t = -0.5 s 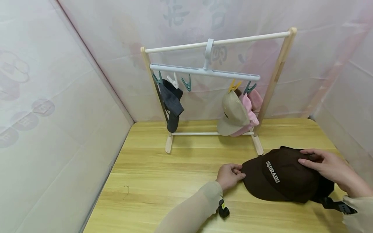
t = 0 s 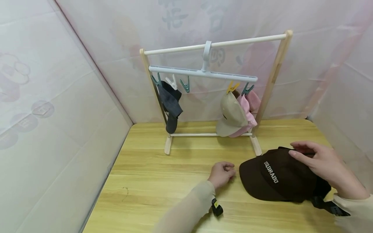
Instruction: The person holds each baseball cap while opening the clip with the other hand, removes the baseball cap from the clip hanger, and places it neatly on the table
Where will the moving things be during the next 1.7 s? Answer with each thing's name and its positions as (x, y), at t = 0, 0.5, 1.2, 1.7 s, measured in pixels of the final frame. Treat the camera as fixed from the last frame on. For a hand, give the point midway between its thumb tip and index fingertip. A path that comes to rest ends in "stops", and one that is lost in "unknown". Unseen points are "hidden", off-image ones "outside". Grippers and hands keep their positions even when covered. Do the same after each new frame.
left hand: (241, 170) (214, 156) (218, 141) (224, 133)
right hand: (297, 149) (266, 142) (246, 103) (238, 91)

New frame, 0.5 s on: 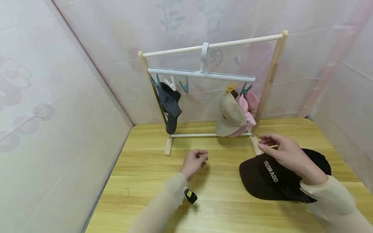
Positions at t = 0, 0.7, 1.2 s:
left hand: (214, 155) (218, 141) (223, 133)
right hand: (265, 141) (244, 103) (236, 91)

